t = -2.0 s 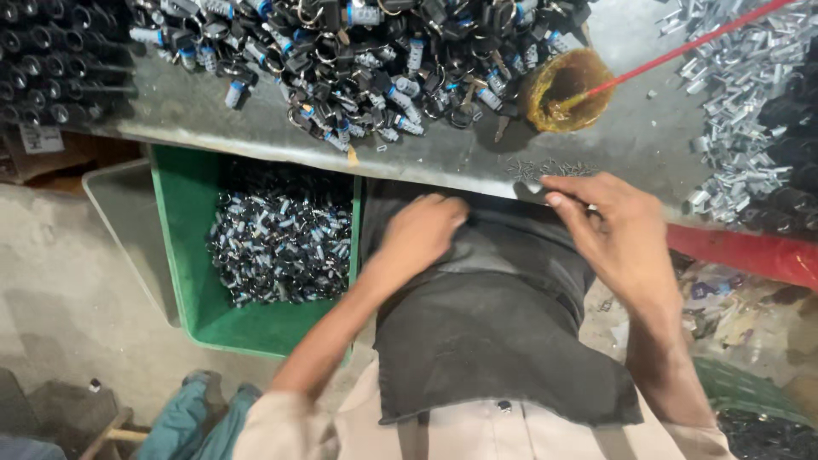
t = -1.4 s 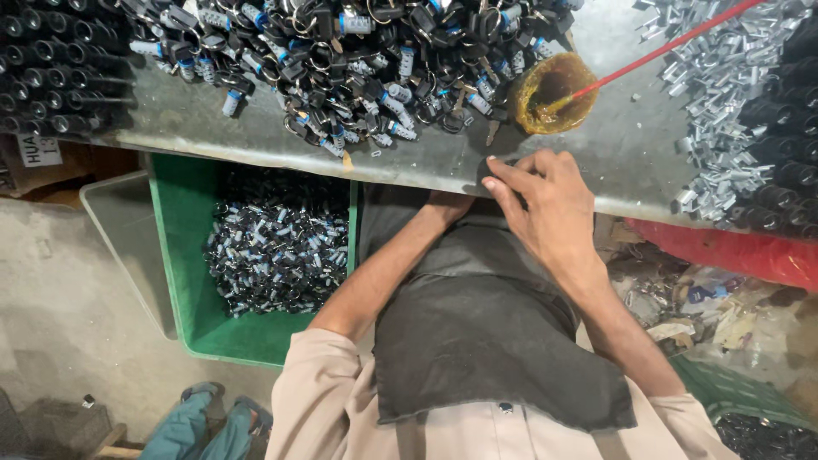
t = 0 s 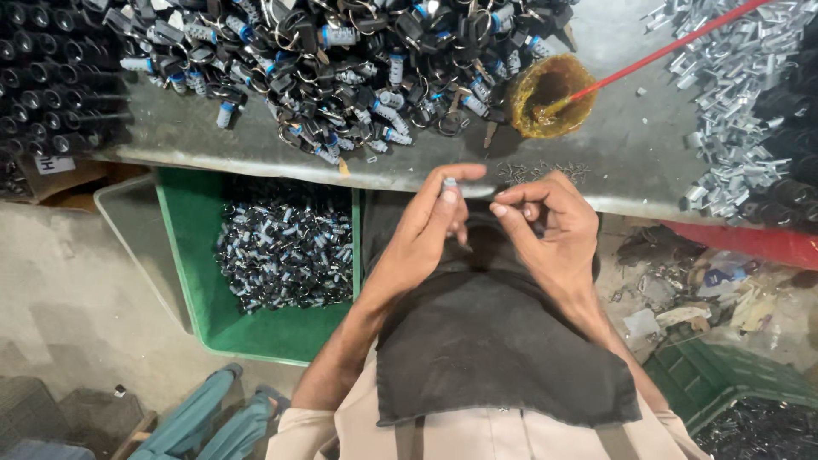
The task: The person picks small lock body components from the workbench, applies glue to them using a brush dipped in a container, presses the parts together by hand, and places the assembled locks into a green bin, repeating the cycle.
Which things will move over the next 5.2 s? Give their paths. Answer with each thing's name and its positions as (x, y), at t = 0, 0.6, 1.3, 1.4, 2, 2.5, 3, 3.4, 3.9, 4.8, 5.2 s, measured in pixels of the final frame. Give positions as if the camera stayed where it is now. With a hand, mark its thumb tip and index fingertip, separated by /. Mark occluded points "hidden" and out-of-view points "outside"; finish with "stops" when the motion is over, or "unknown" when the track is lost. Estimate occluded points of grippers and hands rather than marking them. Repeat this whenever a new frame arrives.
red-handled glue brush: (661, 54) (661, 54) (661, 54) (661, 54) (661, 54) (661, 54) (661, 54) (660, 92) (685, 141) (674, 103) (674, 103)
lock cylinder with keys: (450, 192) (473, 208) (438, 176) (426, 171) (464, 199) (476, 206) (488, 223) (509, 153) (502, 166) hidden hidden
lock cylinder with keys: hidden hidden hidden hidden hidden hidden hidden hidden hidden (395, 122) (360, 137)
left hand: (454, 195)/(474, 185) (461, 211)/(476, 201) (437, 178)/(449, 167) (428, 176)/(435, 163) (456, 206)/(464, 189) (465, 210)/(480, 197) (476, 218)/(496, 206) (490, 158)/(504, 150) (470, 175)/(490, 167) (403, 155)/(412, 131) (375, 131)/(360, 122)
right hand: (498, 209)/(507, 198) (486, 218)/(493, 210) (501, 204)/(500, 180) (488, 205)/(492, 175) (487, 212)/(493, 203) (488, 217)/(495, 208) (511, 212)/(540, 174) (652, 96)/(659, 87) (657, 148)/(660, 142) (442, 204)/(445, 193) (511, 205)/(519, 206)

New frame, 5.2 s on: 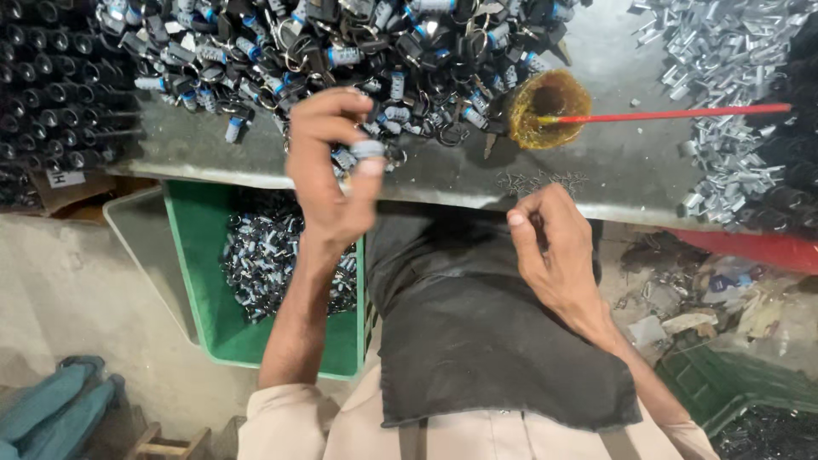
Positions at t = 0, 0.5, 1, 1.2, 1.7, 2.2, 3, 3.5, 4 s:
red-handled glue brush: (665, 115) (665, 115) (665, 115) (656, 122) (672, 159) (644, 147) stops
lock cylinder with keys: (364, 151) (475, 210) (485, 217) (498, 184) (502, 158) (309, 255) hidden hidden hidden
lock cylinder with keys: hidden hidden hidden hidden hidden hidden (401, 135) (466, 207) (477, 209)
left hand: (378, 144)/(364, 136) (467, 219)/(479, 202) (471, 222)/(489, 206) (477, 191)/(483, 181) (477, 166)/(494, 162) (368, 265)/(373, 248) (400, 151)/(394, 127) (456, 207)/(470, 188) (471, 218)/(481, 200)
right hand: (511, 214)/(519, 214) (490, 220)/(503, 211) (537, 219)/(574, 172) (640, 143)/(677, 118) (699, 164)/(695, 162) (512, 219)/(512, 187) (479, 215)/(481, 197) (496, 225)/(506, 216) (493, 219)/(503, 209)

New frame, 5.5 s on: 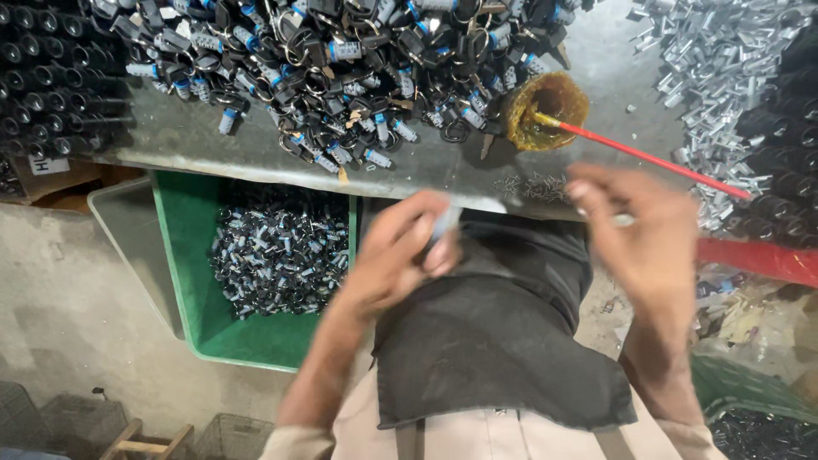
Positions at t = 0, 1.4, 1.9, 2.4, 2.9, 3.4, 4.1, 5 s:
red-handled glue brush: (642, 156) (642, 156) (642, 156) (642, 156) (666, 170) (666, 103) stops
lock cylinder with keys: (376, 157) (472, 210) (479, 214) (492, 207) (504, 157) (471, 208) hidden hidden
lock cylinder with keys: (403, 129) (403, 129) (403, 129) (403, 129) (403, 129) (403, 129) (405, 134) (478, 213)
left hand: (435, 229)/(455, 222) (462, 213)/(480, 197) (461, 211)/(479, 205) (475, 216)/(489, 199) (480, 163)/(500, 156) (462, 219)/(478, 201) (399, 142)/(403, 128) (471, 220)/(486, 208)
right hand: (577, 185)/(578, 165) (501, 220)/(508, 209) (491, 221)/(502, 212) (579, 183)/(607, 151) (673, 172)/(668, 168) (609, 174)/(610, 160) (490, 220)/(490, 195) (495, 223)/(504, 216)

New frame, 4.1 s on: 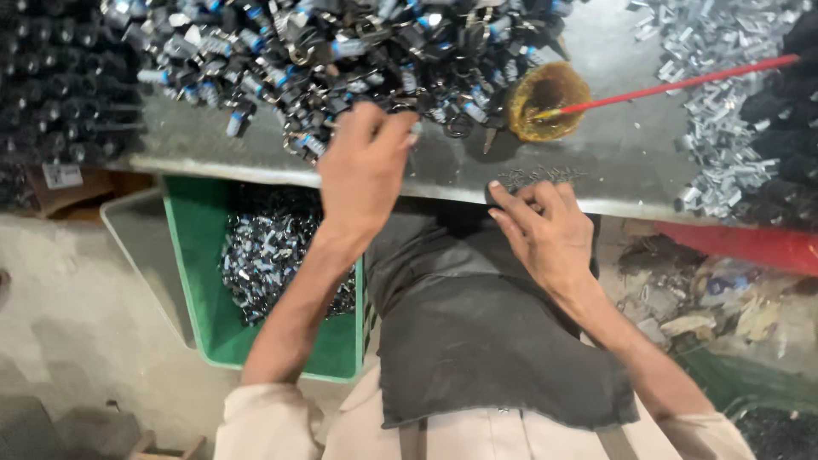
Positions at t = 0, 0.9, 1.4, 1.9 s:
red-handled glue brush: (667, 87) (667, 87) (658, 99) (678, 148)
lock cylinder with keys: (409, 130) (484, 206) (500, 164) (504, 153)
left hand: (403, 139)/(406, 124) (476, 213)/(491, 201) (480, 179)/(491, 164) (480, 161)/(499, 155)
right hand: (496, 214)/(495, 189) (500, 216)/(509, 209) (636, 110)/(660, 93) (674, 138)/(673, 136)

